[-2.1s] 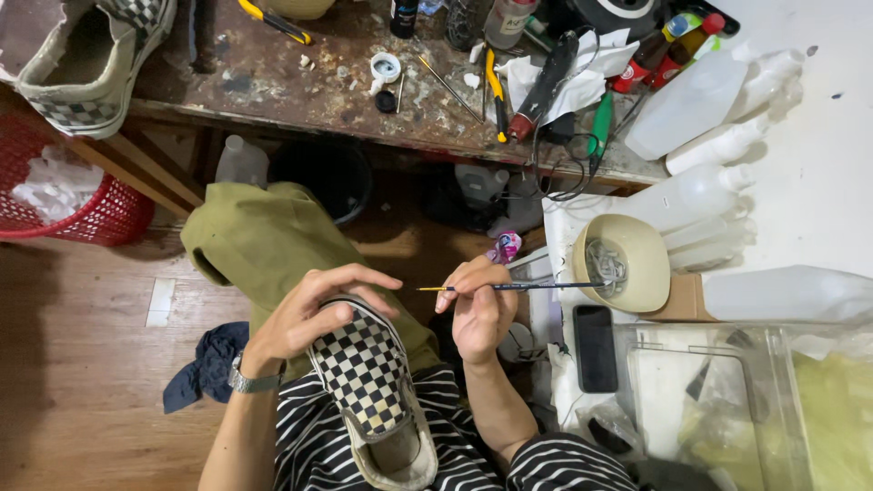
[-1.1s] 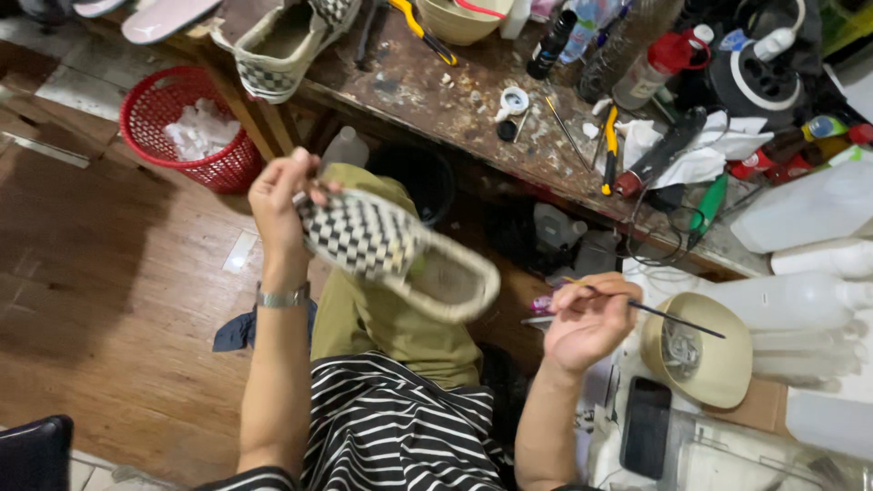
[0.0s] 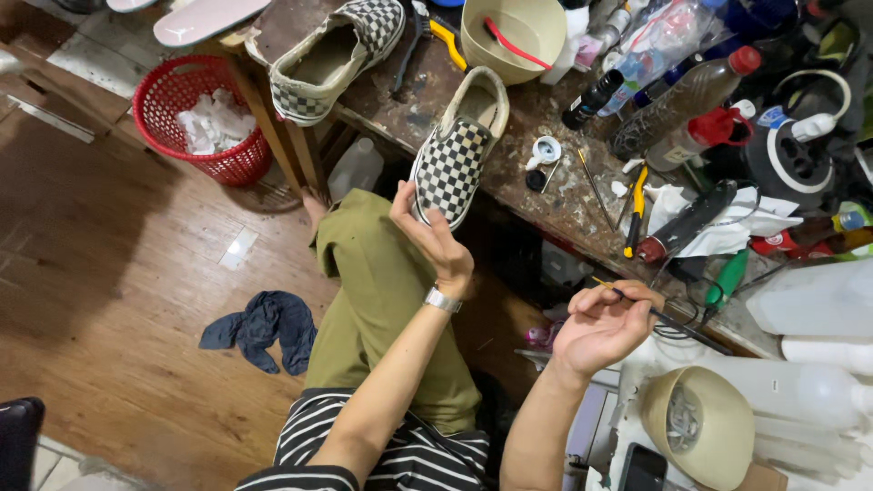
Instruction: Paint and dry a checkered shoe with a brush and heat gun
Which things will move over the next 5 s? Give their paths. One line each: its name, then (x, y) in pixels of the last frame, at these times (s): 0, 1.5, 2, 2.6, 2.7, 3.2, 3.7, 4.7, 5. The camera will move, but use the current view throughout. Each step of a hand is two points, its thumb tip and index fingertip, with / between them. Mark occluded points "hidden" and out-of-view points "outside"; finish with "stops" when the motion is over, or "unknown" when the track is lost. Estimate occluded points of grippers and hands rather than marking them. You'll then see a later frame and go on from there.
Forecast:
black-and-white checkered slip-on shoe: (460, 147) (469, 117) stops
thin dark blue paintbrush: (662, 316) (692, 291) (796, 268) (652, 190) (628, 190) (611, 194) (593, 186) (558, 197) (555, 197)
left hand: (429, 219)/(409, 193) (276, 210)/(263, 166) (325, 203)/(333, 187) (454, 199)/(441, 195) (459, 199)/(444, 197) (477, 208)/(471, 197) (450, 165)/(447, 170) (451, 138)/(447, 153) (452, 141)/(447, 155)
right hand: (652, 314)/(632, 308) (673, 285)/(648, 279) (789, 272)/(760, 256) (627, 186)/(615, 179) (606, 183)/(593, 180) (580, 185)/(578, 188) (544, 169)/(558, 180) (517, 181)/(537, 184) (514, 181)/(533, 183)

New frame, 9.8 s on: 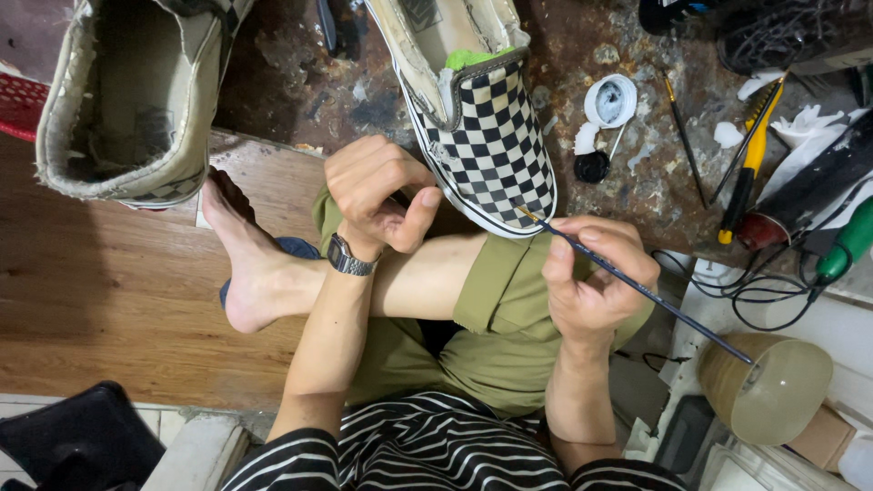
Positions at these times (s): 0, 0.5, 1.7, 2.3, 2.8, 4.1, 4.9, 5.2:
thin dark blue paintbrush: (637, 285) (638, 287) (638, 288) (809, 219) (776, 243) (733, 227) (648, 272) (650, 277)
left hand: (442, 202)/(436, 200) (442, 202)/(436, 200) (442, 203)/(435, 200) (438, 194)/(436, 194) (460, 176)/(472, 115) (456, 171)/(458, 113) (444, 187)/(450, 118) (443, 189)/(448, 119)
right hand: (554, 242)/(583, 243) (555, 242)/(584, 244) (553, 242)/(582, 244) (702, 185)/(761, 180) (689, 210)/(735, 211) (669, 196)/(704, 194) (570, 232)/(601, 236) (566, 237)/(600, 236)

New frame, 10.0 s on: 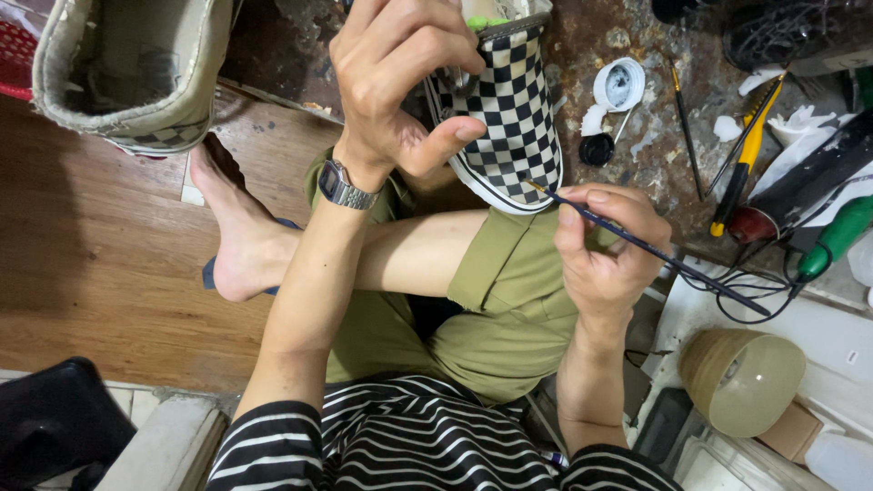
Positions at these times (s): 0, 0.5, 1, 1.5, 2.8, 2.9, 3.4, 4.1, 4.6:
thin dark blue paintbrush: (649, 248) (649, 249) (650, 249) (657, 248) (658, 252) (652, 248) (727, 249) (717, 244) (686, 232)
left hand: (475, 132)/(477, 78) (474, 131)/(474, 77) (475, 132)/(475, 78) (477, 132)/(474, 77) (474, 133)/(474, 78) (476, 131)/(473, 77) (487, 134)/(480, 75) (483, 138)/(461, 93) (477, 138)/(468, 82)
right hand: (571, 211)/(602, 211) (570, 211)/(601, 210) (571, 209)/(603, 210) (575, 205)/(607, 207) (577, 207)/(608, 209) (576, 204)/(606, 206) (644, 204)/(672, 209) (698, 239)/(698, 215) (667, 226)/(661, 210)

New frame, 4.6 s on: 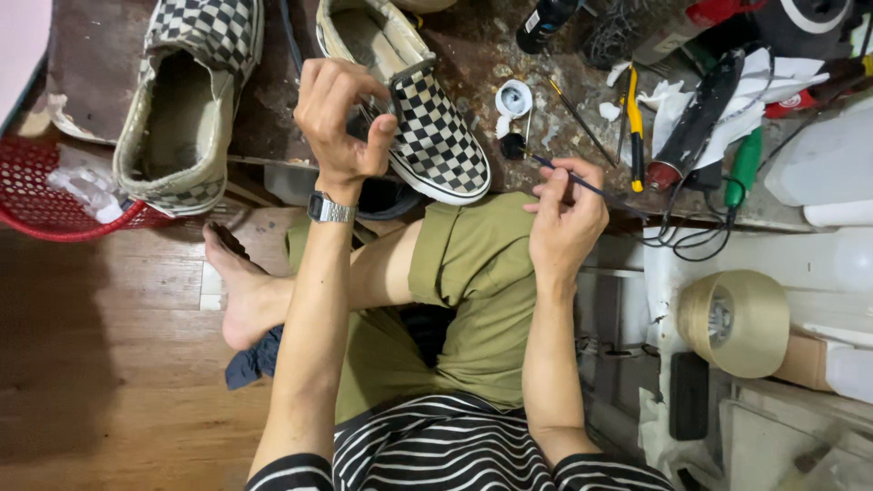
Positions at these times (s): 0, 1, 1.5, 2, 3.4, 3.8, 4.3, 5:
thin dark blue paintbrush: (581, 181) (573, 185) (581, 202) (525, 237) (517, 236) stops
right hand: (565, 181)/(559, 172) (563, 181)/(550, 172) (569, 193)/(567, 184) (519, 235)/(521, 230) (512, 231)/(509, 228) stops

